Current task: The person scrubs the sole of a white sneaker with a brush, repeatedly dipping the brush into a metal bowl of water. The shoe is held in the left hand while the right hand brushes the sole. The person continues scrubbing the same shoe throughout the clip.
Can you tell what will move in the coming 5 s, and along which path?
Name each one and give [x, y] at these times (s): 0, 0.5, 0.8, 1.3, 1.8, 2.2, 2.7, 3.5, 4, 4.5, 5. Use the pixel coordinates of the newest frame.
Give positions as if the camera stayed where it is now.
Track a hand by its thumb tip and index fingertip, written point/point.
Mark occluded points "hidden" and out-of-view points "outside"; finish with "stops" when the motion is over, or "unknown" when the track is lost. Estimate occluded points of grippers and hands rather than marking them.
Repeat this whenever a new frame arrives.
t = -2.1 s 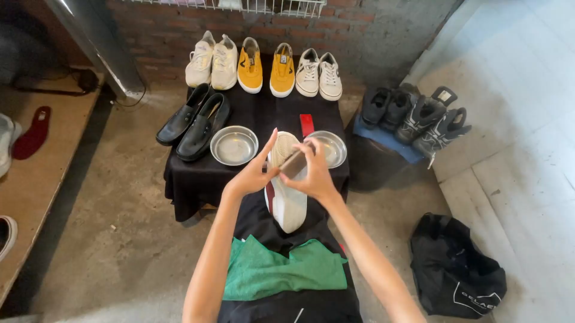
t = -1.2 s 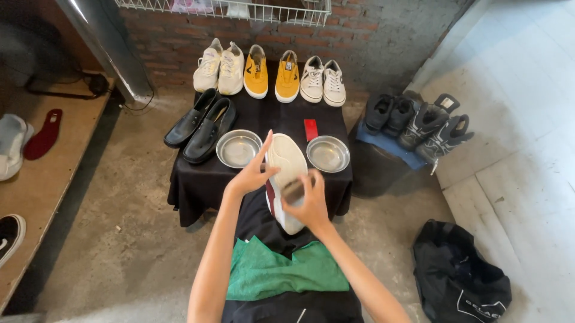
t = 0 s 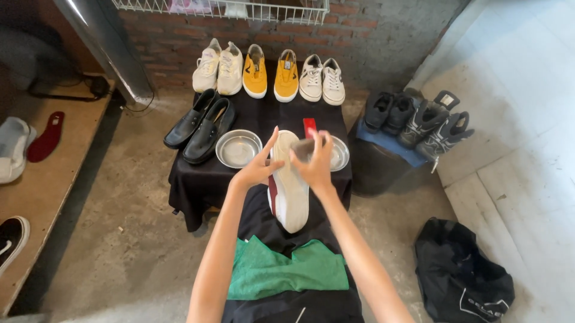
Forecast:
white sneaker with maroon stripe: [288, 182] [287, 178] [285, 180] [288, 179] [286, 177] [282, 178] [277, 178] [253, 177] [254, 181] [255, 181] [258, 177]
wooden scrub brush: [305, 149] [304, 187] [299, 168] [312, 153] [300, 198] [297, 198] [310, 189] [241, 134] [243, 149] [245, 145] [249, 138]
left hand: [283, 163]/[277, 128] [282, 162]/[274, 128] [279, 159]/[276, 131] [284, 159]/[282, 131] [281, 161]/[279, 134] [275, 161]/[273, 136] [260, 163]/[253, 142] [231, 183]/[200, 166] [233, 186]/[202, 171] [235, 185]/[202, 170] [238, 180]/[208, 160]
right hand: [289, 152]/[309, 130] [293, 202]/[304, 171] [286, 178]/[302, 149] [297, 161]/[318, 132] [290, 217]/[294, 181] [290, 210]/[298, 179] [297, 206]/[316, 169] [235, 145]/[241, 118] [236, 160]/[239, 135] [239, 156]/[243, 130] [242, 148]/[246, 123]

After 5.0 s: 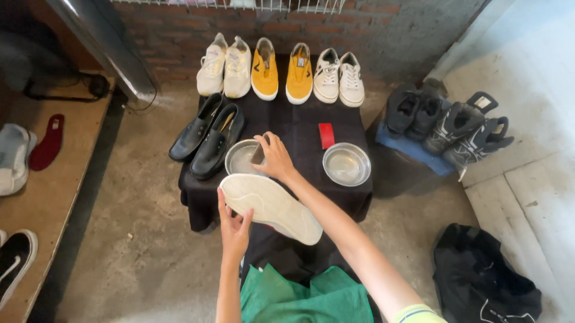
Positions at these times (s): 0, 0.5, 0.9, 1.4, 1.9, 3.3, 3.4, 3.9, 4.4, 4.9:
white sneaker with maroon stripe: [271, 207] [271, 201] [283, 194] [308, 207] [310, 206] [314, 194] [311, 195] [311, 192] [310, 191] [303, 187]
wooden scrub brush: [259, 153] [285, 146] [321, 191] [334, 202] [325, 226] [322, 216] [331, 194] [314, 214] [311, 225] [312, 229]
left hand: [249, 211]/[215, 190] [251, 196]/[232, 178] [271, 185]/[249, 156] [308, 200]/[302, 164] [309, 199]/[302, 160] [316, 185]/[316, 142] [317, 186]/[314, 143] [313, 183]/[309, 140] [311, 182]/[307, 141] [302, 177]/[292, 137]
right hand: [251, 164]/[255, 137] [274, 158]/[289, 130] [308, 203]/[326, 175] [317, 213]/[338, 188] [316, 239]/[319, 215] [313, 227]/[317, 204] [318, 205]/[332, 180] [306, 225]/[308, 201] [303, 240]/[301, 217] [300, 242]/[307, 218]

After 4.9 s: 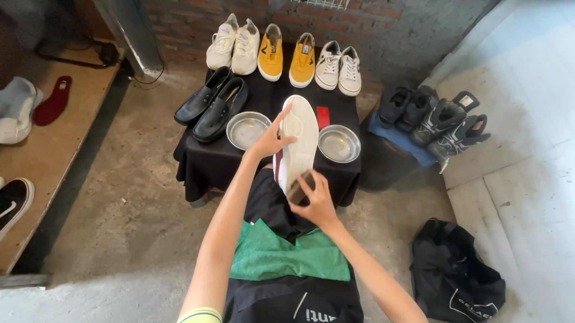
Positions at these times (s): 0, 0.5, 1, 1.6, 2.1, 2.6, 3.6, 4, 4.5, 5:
white sneaker with maroon stripe: [296, 147] [298, 148] [302, 149] [304, 150] [301, 149] [287, 156] [301, 186] [297, 203] stops
wooden scrub brush: [301, 188] [307, 159] [312, 153] [319, 156] [312, 193] [307, 194] [347, 160] [327, 166] [313, 173] [305, 178]
left hand: [296, 137]/[291, 100] [300, 139]/[296, 101] [309, 141]/[307, 103] [311, 142]/[311, 104] [304, 140]/[302, 103] [283, 129]/[270, 111] [287, 222]/[270, 188] [292, 251]/[277, 219] [309, 197]/[305, 161] [304, 195]/[302, 159]
right hand: [288, 200]/[298, 176] [292, 168]/[307, 147] [297, 159]/[319, 138] [301, 160]/[326, 143] [297, 202]/[316, 181] [316, 183]/[312, 186] [367, 157]/[355, 153] [341, 161]/[335, 152] [298, 179]/[317, 157] [290, 189]/[307, 165]

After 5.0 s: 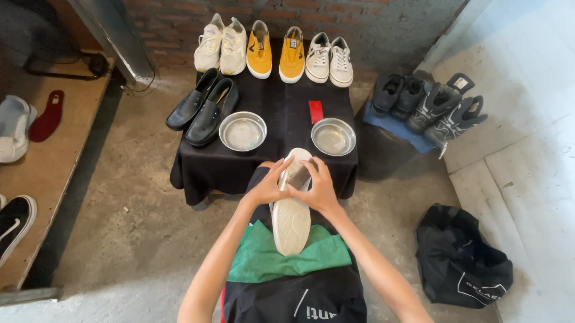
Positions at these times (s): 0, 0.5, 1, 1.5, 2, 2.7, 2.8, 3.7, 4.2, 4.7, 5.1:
wooden scrub brush: [300, 176] [305, 168] [312, 159] [317, 155] [312, 157] [312, 173] [317, 164] [304, 177] [305, 189] [309, 193] [308, 197]
left hand: [300, 193]/[295, 156] [300, 199]/[293, 155] [301, 199]/[295, 154] [300, 199]/[294, 155] [300, 198]/[294, 154] [302, 199]/[295, 155] [301, 200]/[294, 154] [302, 206]/[298, 155] [298, 204]/[295, 157] [298, 208]/[296, 156] [304, 161]/[296, 149]
right hand: [286, 187]/[301, 162] [293, 178]/[307, 156] [298, 166]/[315, 149] [302, 160]/[321, 148] [299, 161]/[317, 149] [299, 180]/[315, 163] [302, 168]/[320, 155] [289, 184]/[307, 167] [291, 198]/[307, 184] [295, 203]/[308, 184] [296, 207]/[309, 184]

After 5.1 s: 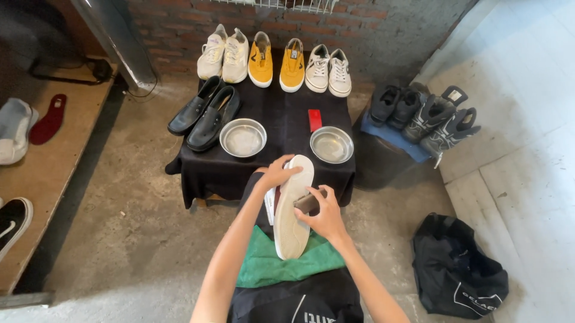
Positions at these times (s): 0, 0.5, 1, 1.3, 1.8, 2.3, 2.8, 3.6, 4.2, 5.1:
white sneaker with maroon stripe: [291, 207] [277, 157] [274, 156] stops
wooden scrub brush: [306, 203] [308, 175] [294, 150] [297, 145] [297, 139] [297, 139] [299, 144] [287, 163] [290, 146] [278, 162]
left hand: [303, 168]/[295, 156] [285, 133]/[279, 104] [284, 134]/[282, 111] [284, 134]/[283, 111] [282, 136]/[283, 113] stops
right hand: [295, 212]/[307, 190] [291, 182]/[316, 156] [278, 155]/[302, 129] [283, 153]/[301, 126] [282, 146]/[306, 117] [282, 147]/[304, 119] [284, 153]/[304, 125] [275, 175]/[284, 144] [274, 157]/[291, 128] [267, 174]/[280, 143]

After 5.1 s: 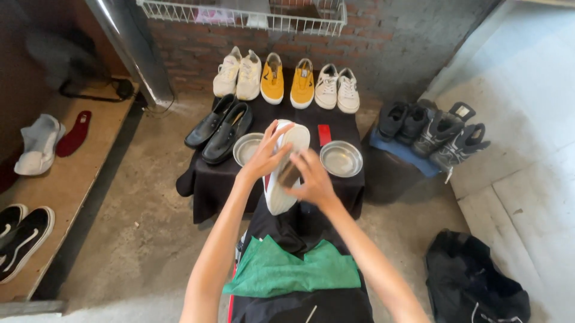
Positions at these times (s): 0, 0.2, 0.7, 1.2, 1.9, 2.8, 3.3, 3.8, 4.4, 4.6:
wooden scrub brush: [290, 173] [300, 154] [301, 153] [311, 143] [285, 192] [298, 174] [299, 175] [300, 181] [295, 200] [315, 160]
right hand: [280, 185]/[292, 155] [284, 162]/[311, 134] [284, 163]/[311, 134] [295, 151]/[322, 125] [275, 208]/[282, 179] [282, 182]/[302, 157] [285, 186]/[304, 159] [288, 196]/[305, 167] [285, 214]/[292, 186] [300, 172]/[323, 146]

